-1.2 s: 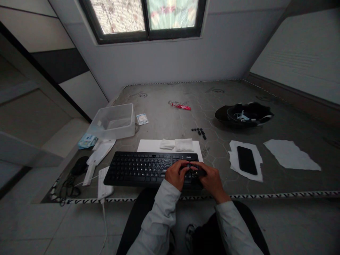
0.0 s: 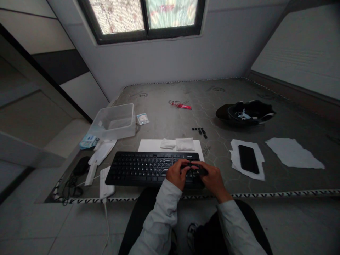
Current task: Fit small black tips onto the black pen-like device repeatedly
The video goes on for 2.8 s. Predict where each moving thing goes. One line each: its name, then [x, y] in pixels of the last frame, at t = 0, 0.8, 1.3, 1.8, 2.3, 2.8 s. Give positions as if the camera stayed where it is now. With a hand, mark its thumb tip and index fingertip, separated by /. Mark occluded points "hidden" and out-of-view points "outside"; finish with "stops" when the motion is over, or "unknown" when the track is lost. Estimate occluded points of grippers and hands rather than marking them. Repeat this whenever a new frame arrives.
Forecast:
black pen-like tool: [202, 171] [201, 170] [202, 170] [200, 169] [214, 159] [211, 138]
small black keycap: hidden hidden hidden hidden [204, 150] [205, 138]
right hand: [197, 169]/[191, 163] [196, 168]/[191, 163] [196, 167]/[191, 163] [193, 166]/[190, 163] [204, 153]/[205, 153] [206, 138]/[210, 141]

